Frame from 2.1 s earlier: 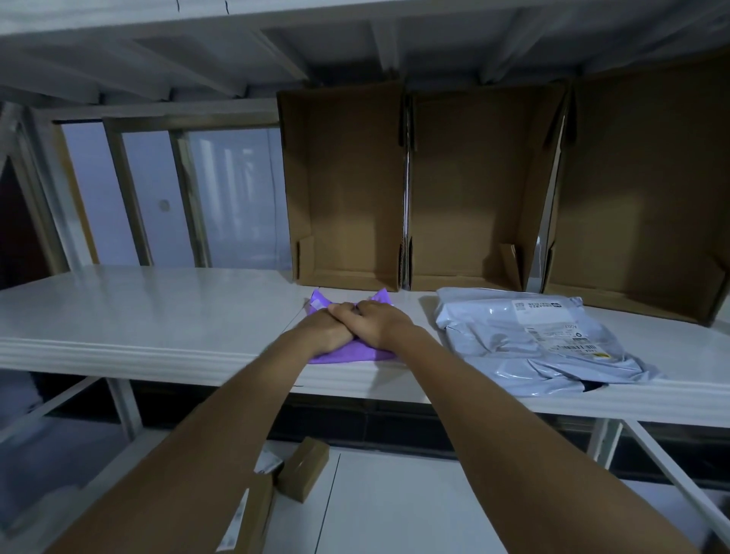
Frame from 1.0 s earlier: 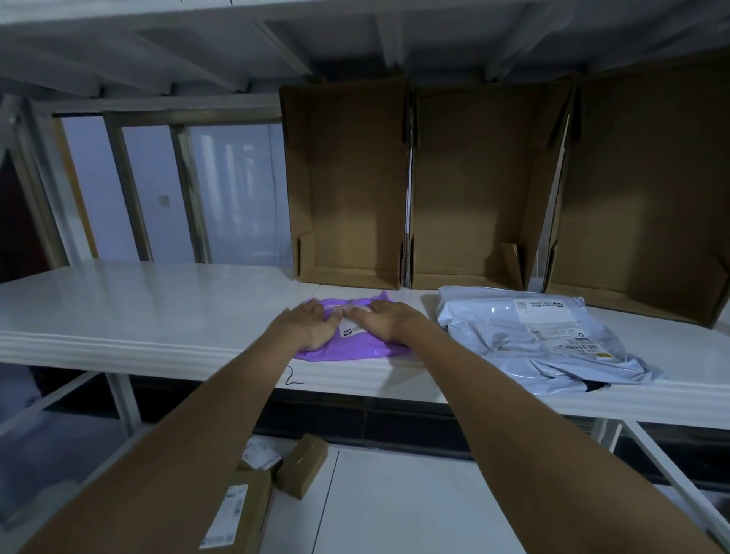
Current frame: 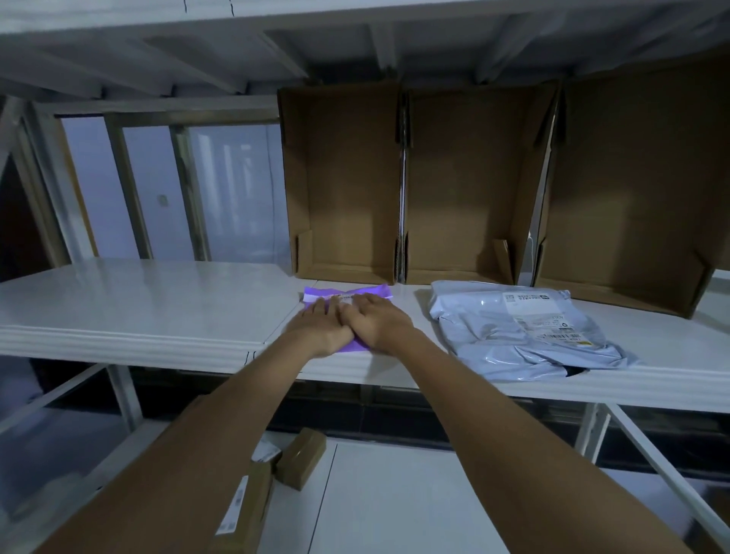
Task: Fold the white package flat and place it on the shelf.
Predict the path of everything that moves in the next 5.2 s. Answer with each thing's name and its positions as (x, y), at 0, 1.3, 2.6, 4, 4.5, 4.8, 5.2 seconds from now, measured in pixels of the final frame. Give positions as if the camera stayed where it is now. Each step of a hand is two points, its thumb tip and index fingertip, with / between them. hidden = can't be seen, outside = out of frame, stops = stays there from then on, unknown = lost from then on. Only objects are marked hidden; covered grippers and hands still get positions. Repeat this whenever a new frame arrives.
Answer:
purple mailer bag: (347, 303) (349, 330) (351, 336) (342, 317) (347, 324) (349, 318) (335, 286)
left hand: (360, 321)/(339, 297) (356, 304)/(354, 302) (353, 306)/(344, 295) (305, 300)/(291, 298) (318, 311)/(318, 307) (322, 284)/(327, 286) (336, 231)/(357, 246)
right hand: (342, 300)/(350, 303) (339, 289)/(341, 302) (350, 278)/(355, 289) (364, 298)/(371, 301) (364, 303)/(376, 304) (336, 270)/(357, 304) (344, 232)/(332, 265)

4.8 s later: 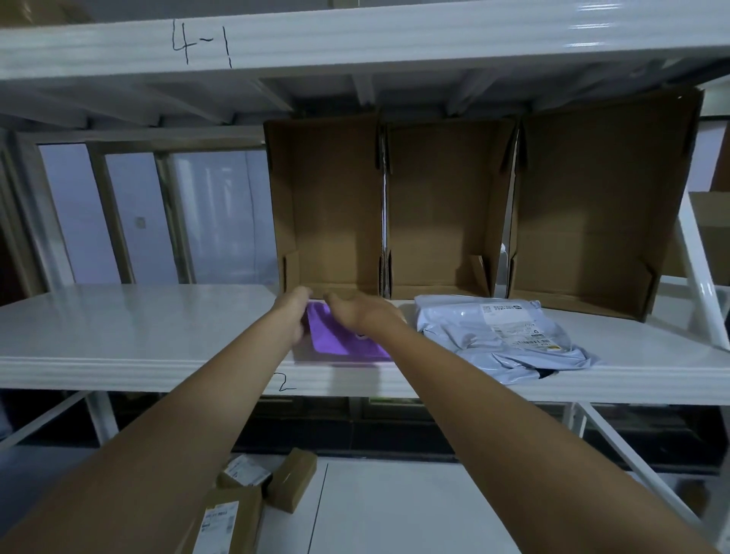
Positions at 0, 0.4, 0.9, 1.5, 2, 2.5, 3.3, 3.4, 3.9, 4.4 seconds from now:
purple mailer bag: (340, 335) (326, 304) (330, 336) (338, 353) (335, 352) (335, 352) (342, 354) (344, 356) (345, 331) (338, 343)
left hand: (313, 303)/(318, 304) (325, 253)/(345, 266) (318, 298)/(334, 296) (335, 324)/(336, 320) (341, 326)/(340, 324) (337, 326)/(332, 323) (349, 324)/(351, 309) (346, 324)/(347, 308) (345, 334)/(326, 316) (337, 316)/(344, 310)
right hand: (327, 290)/(346, 321) (333, 254)/(322, 285) (361, 292)/(375, 285) (326, 313)/(333, 309) (325, 316)/(333, 317) (324, 315)/(338, 313) (342, 312)/(350, 315) (340, 317)/(351, 316) (337, 327)/(376, 319) (338, 303)/(349, 304)

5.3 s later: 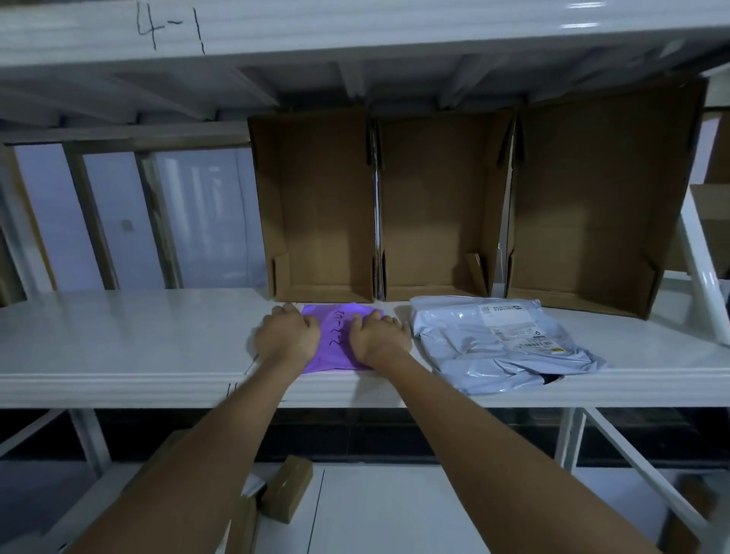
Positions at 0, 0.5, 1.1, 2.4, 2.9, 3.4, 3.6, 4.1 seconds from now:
purple mailer bag: (334, 337) (334, 340) (425, 275) (496, 322) (497, 320) (441, 379) (450, 407) (515, 439)
grayish-white mailer bag: (497, 342) (497, 342) (497, 342) (504, 370) (524, 400) (466, 545) outside outside
left hand: (303, 314)/(286, 317) (312, 329)/(316, 328) (395, 246)/(422, 261) (477, 339)/(444, 319) (476, 334)/(450, 315) (420, 362)/(420, 369) (425, 383)/(397, 368) (493, 427)/(465, 400)
right hand: (358, 317)/(382, 317) (353, 332)/(370, 323) (436, 264)/(429, 268) (524, 337)/(528, 326) (537, 321)/(552, 310) (493, 399)/(523, 343) (491, 394)/(505, 364) (562, 422)/(569, 374)

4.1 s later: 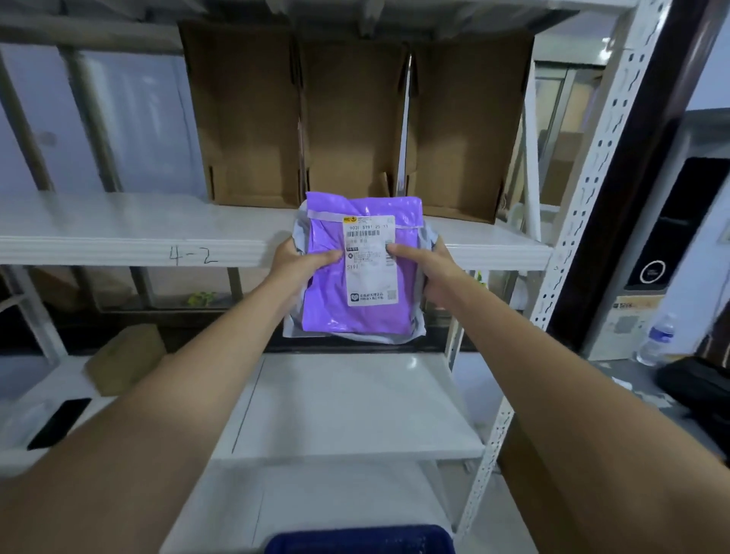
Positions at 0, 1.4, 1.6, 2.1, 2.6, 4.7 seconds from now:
purple mailer bag: (360, 265) (379, 481) (381, 508) outside outside outside
grayish-white mailer bag: (358, 336) (346, 518) outside outside outside outside
left hand: (344, 255)/(331, 241) (365, 482)/(358, 469) (368, 510)/(358, 490) outside/(369, 549) outside outside
right hand: (383, 250)/(404, 234) (392, 477)/(403, 447) (392, 508)/(403, 473) outside/(410, 523) outside outside

